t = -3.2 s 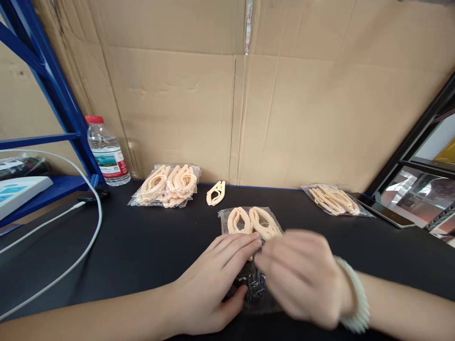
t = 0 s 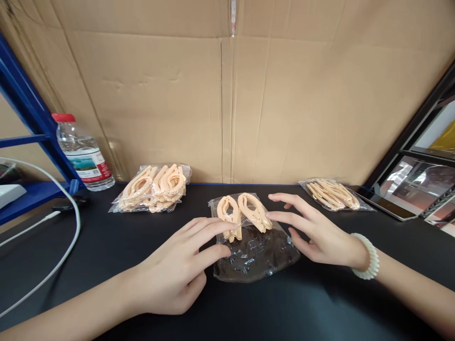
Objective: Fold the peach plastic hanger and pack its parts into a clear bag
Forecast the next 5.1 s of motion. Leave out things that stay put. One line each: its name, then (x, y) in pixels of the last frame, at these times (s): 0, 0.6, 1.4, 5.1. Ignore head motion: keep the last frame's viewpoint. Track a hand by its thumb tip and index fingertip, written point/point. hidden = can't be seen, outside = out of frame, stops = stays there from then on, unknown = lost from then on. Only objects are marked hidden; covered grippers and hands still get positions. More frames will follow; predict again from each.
clear bag of peach hangers: (251, 235) (245, 227) (247, 225) (336, 188)
left hand: (203, 263)/(234, 261) (218, 248)/(214, 260) (212, 225)/(204, 233) (197, 219)/(197, 209)
right hand: (298, 229)/(268, 219) (286, 234)/(286, 242) (282, 215)/(287, 215) unknown

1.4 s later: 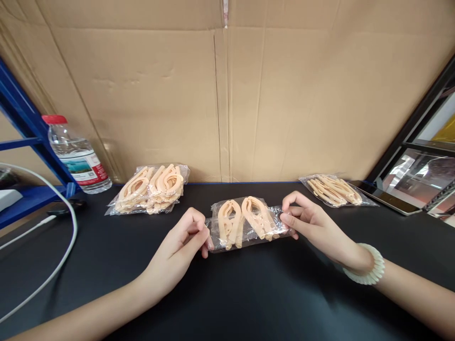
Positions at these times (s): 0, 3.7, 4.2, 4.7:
clear bag of peach hangers: (246, 224) (341, 185) stops
black smartphone: (392, 201) (392, 201) (400, 181) (399, 180)
left hand: (209, 226)/(200, 235) (191, 221)/(192, 210) (154, 200)/(158, 191) (157, 202)/(162, 194)

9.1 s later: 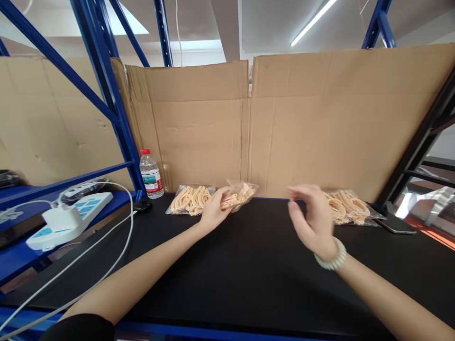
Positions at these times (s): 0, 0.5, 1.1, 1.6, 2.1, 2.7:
clear bag of peach hangers: (237, 196) (251, 231) (246, 238) (246, 240) (250, 230) (254, 228)
left hand: (230, 205)/(230, 190) (231, 234)/(253, 222) (230, 213)/(229, 218) (230, 212)/(230, 219) (234, 209)/(228, 214) (240, 214)/(236, 203)
right hand: (286, 203)/(287, 188) (277, 231)/(263, 223) (272, 238)/(273, 247) (271, 230)/(266, 231) (270, 226)/(265, 209) (276, 221)/(268, 210)

